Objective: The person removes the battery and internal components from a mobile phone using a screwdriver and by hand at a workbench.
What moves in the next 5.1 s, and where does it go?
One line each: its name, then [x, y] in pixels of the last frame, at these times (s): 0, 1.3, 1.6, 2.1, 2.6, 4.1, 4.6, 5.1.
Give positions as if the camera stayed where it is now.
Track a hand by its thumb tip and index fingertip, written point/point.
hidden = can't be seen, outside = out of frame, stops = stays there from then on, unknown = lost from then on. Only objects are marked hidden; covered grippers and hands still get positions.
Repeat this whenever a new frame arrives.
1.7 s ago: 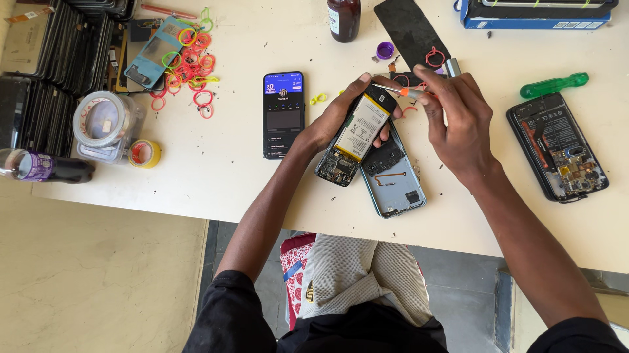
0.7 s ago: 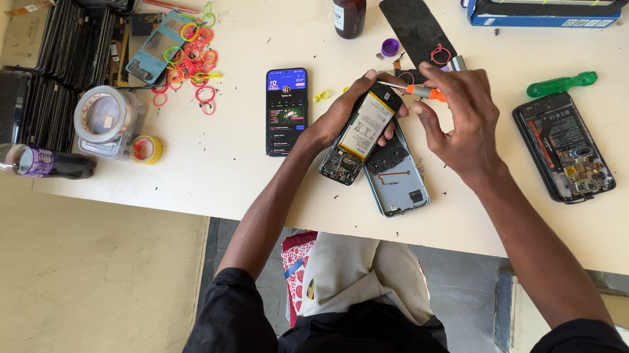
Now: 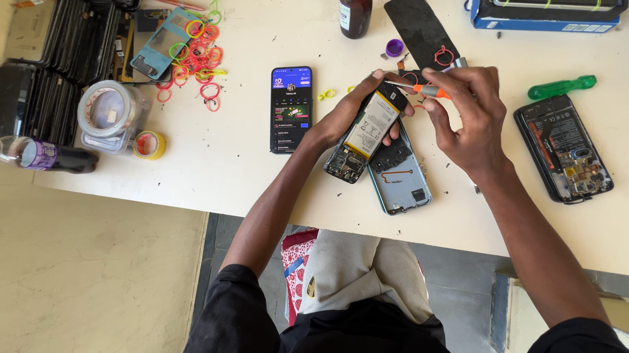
opened phone chassis: [367, 131] [256, 96] [250, 92] stops
orange-handled screwdriver: [428, 90] [345, 176] [327, 166] [326, 145] [322, 131] [322, 93] [321, 88] [343, 76]
white and yellow phone battery: [372, 125] [257, 87] [251, 84] stops
small black speaker module: [392, 94] [265, 52] [255, 50] [251, 49] stops
left hand: [379, 70]/[414, 88] [236, 34]/[282, 35] [226, 39]/[269, 35] [221, 39]/[264, 31] stops
right hand: [429, 100]/[431, 76] [326, 171]/[308, 163] [329, 162]/[297, 157] [324, 139]/[296, 129] [326, 126]/[299, 111] [309, 89]/[295, 82] [309, 83]/[298, 78] [324, 69]/[318, 69]

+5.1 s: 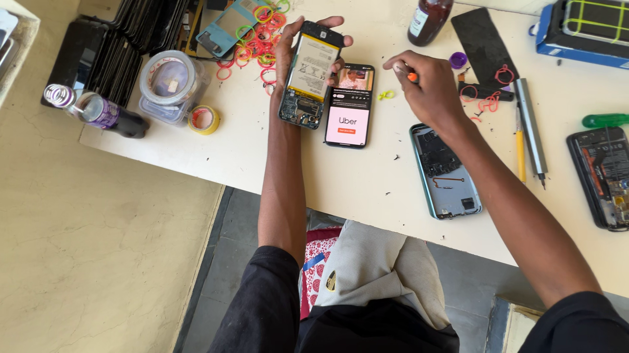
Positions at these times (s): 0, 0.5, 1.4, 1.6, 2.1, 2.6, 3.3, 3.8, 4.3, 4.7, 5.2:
opened phone chassis: [311, 75] [363, 97] [440, 128] [440, 129] [438, 131] [440, 129] [441, 129] [444, 129] [447, 130] [446, 135] [427, 107]
orange-handled screwdriver: [411, 76] [492, 82] [518, 105] [524, 106] [510, 118] [453, 145] [472, 145] [458, 150] [493, 138] [507, 127] [546, 132]
white and yellow phone battery: [313, 67] [367, 90] [445, 122] [445, 123] [444, 125] [440, 121] [442, 123] [445, 121] [451, 122] [451, 130] [430, 100]
small black speaker module: [323, 33] [392, 58] [470, 90] [471, 92] [468, 93] [468, 92] [469, 92] [469, 89] [470, 87] [482, 100] [496, 115]
left hand: [298, 19]/[339, 18] [372, 35]/[408, 54] [458, 66]/[487, 94] [459, 66]/[487, 94] [459, 67]/[485, 95] [455, 68]/[479, 93] [454, 65]/[479, 93] [457, 65]/[478, 90] [459, 60]/[483, 84] [480, 79]/[497, 89] [423, 38]/[465, 59]
right hand: [395, 66]/[387, 66] [479, 87]/[481, 68] [506, 107]/[512, 94] [513, 104]/[512, 99] [491, 112]/[496, 108] [454, 132]/[447, 125] [459, 146]/[465, 126] [457, 131]/[456, 118] [484, 117]/[483, 103] [484, 112]/[496, 100] [504, 115]/[503, 117]

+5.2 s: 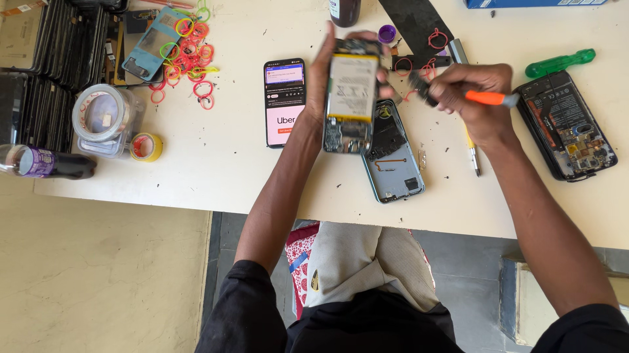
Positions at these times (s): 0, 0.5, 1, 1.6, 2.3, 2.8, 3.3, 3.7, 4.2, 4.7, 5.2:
opened phone chassis: [351, 96] [352, 86] [370, 81] [416, 132] [398, 100] [382, 86] [377, 86] [376, 84] stops
orange-handled screwdriver: [478, 96] [450, 106] [457, 104] [497, 78] [492, 81] [475, 92] [446, 104] [464, 103] [448, 104] [446, 97] [433, 84]
white and yellow phone battery: [352, 88] [348, 77] [361, 74] [401, 141] [393, 117] [383, 101] [379, 102] stops
small black speaker module: [424, 89] [395, 139] [395, 139] hidden hidden hidden hidden hidden hidden hidden hidden
left hand: [325, 26]/[375, 38] [303, 29]/[360, 11] [309, 52]/[322, 10] [400, 85]/[432, 104] [412, 109]/[422, 83] [402, 83]/[407, 64] [400, 78]/[403, 54] [396, 70]/[401, 42] [404, 81]/[399, 41] [401, 83]/[398, 45] [399, 78]/[396, 46]
right hand: [432, 87]/[433, 89] [418, 92]/[401, 93] [419, 100]/[405, 76] [457, 78]/[453, 89] [483, 48]/[443, 62] [448, 66]/[433, 73] [401, 114]/[415, 84] [461, 75]/[438, 85] [402, 107]/[418, 96] [409, 100]/[414, 98] [422, 85]/[424, 67]

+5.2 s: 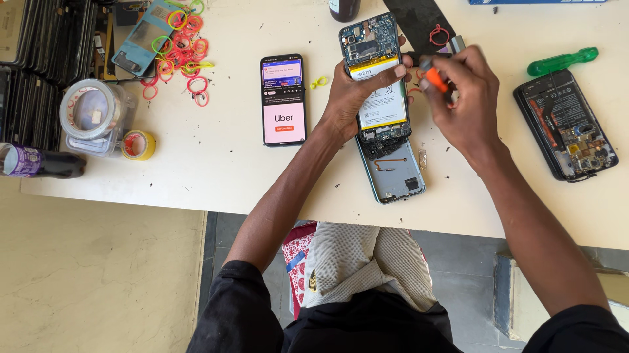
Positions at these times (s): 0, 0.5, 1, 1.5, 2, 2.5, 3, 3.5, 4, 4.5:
orange-handled screwdriver: [437, 81] hidden hidden hidden hidden hidden hidden [428, 127] stops
white and yellow phone battery: [379, 94] [379, 94] [382, 97] [385, 97] [388, 99] [381, 101] [381, 105] [393, 107] [416, 80] [417, 78]
orange flex cable: hidden hidden hidden hidden hidden hidden hidden hidden [372, 88] [368, 71]
left hand: [403, 74]/[400, 42] [403, 74]/[398, 40] [404, 77]/[401, 48] [408, 79]/[404, 49] [396, 63]/[412, 42] [346, 43]/[412, 44] [341, 37]/[405, 37] [330, 37]/[394, 35] [391, 62]/[396, 37] [397, 66]/[390, 36]
right hand: [426, 82]/[428, 63] [402, 102]/[408, 96] [406, 100]/[407, 92] [403, 99]/[409, 88] [407, 96]/[421, 100] [403, 105]/[413, 101] [409, 109]/[416, 110] [409, 111]/[409, 72] [427, 88]/[428, 65] [433, 86]/[435, 72]

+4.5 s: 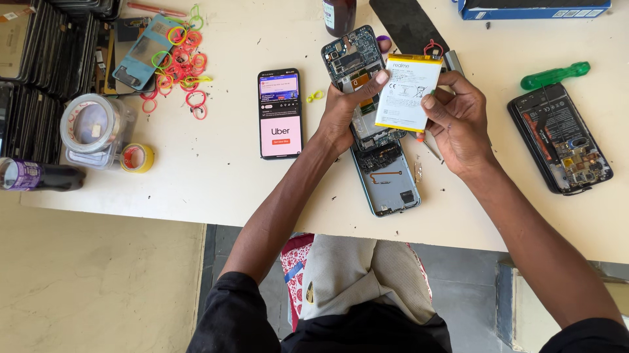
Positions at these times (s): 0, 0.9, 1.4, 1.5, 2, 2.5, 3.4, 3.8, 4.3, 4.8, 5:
opened phone chassis: [361, 88] [378, 103] [378, 101] [377, 104] [379, 103] [377, 103] [379, 106] [366, 94] [336, 61] [355, 66] [361, 68]
white and yellow phone battery: [409, 93] [401, 109] [392, 111] [390, 113] [390, 111] [389, 112] [387, 115] [399, 114] [413, 111] [382, 149] [378, 152]
orange flex cable: [362, 86] [381, 98] hidden hidden hidden hidden hidden [370, 103] [333, 52] [355, 64] [360, 66]
left hand: [389, 81]/[382, 52] [397, 96]/[402, 57] [385, 92]/[396, 67] [385, 93]/[395, 69] [386, 89]/[399, 68] [385, 92]/[397, 67] [385, 91]/[399, 70] [375, 83]/[383, 70] [340, 62]/[342, 27] [324, 50]/[369, 33] [322, 52]/[364, 25]
right hand: [425, 101]/[426, 87] [393, 124]/[408, 91] [401, 108]/[414, 76] [407, 101]/[418, 69] [412, 100]/[412, 88] [416, 105]/[414, 88] [415, 109]/[412, 100] [424, 100]/[418, 98] [435, 97]/[427, 83] [393, 135]/[389, 120] [389, 139]/[394, 127]

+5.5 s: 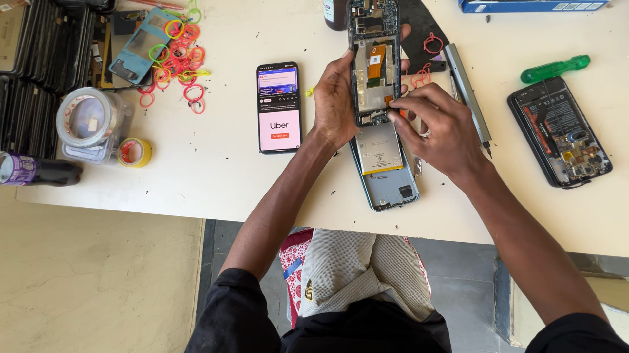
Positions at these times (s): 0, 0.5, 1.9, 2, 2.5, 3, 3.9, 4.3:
opened phone chassis: [375, 64] [379, 66] [385, 76] [385, 76] [390, 82] [386, 85] [373, 76] [396, 89]
orange flex cable: [375, 64] [380, 68] [383, 78] [383, 82] [395, 118] [380, 128] [380, 114] [400, 127]
left hand: [344, 56]/[387, 43] [353, 57]/[392, 50] [371, 67]/[387, 53] [377, 74]/[389, 54] [378, 92]/[392, 53] [389, 77]/[395, 41] [377, 67]/[390, 46] [399, 90]/[399, 66]
right hand: [393, 117]/[395, 104] [393, 119]/[392, 108] [407, 101]/[408, 95] [411, 95]/[412, 84] [408, 120]/[396, 110] [396, 135]/[387, 127] [407, 109]/[409, 100] [425, 88]/[429, 76]

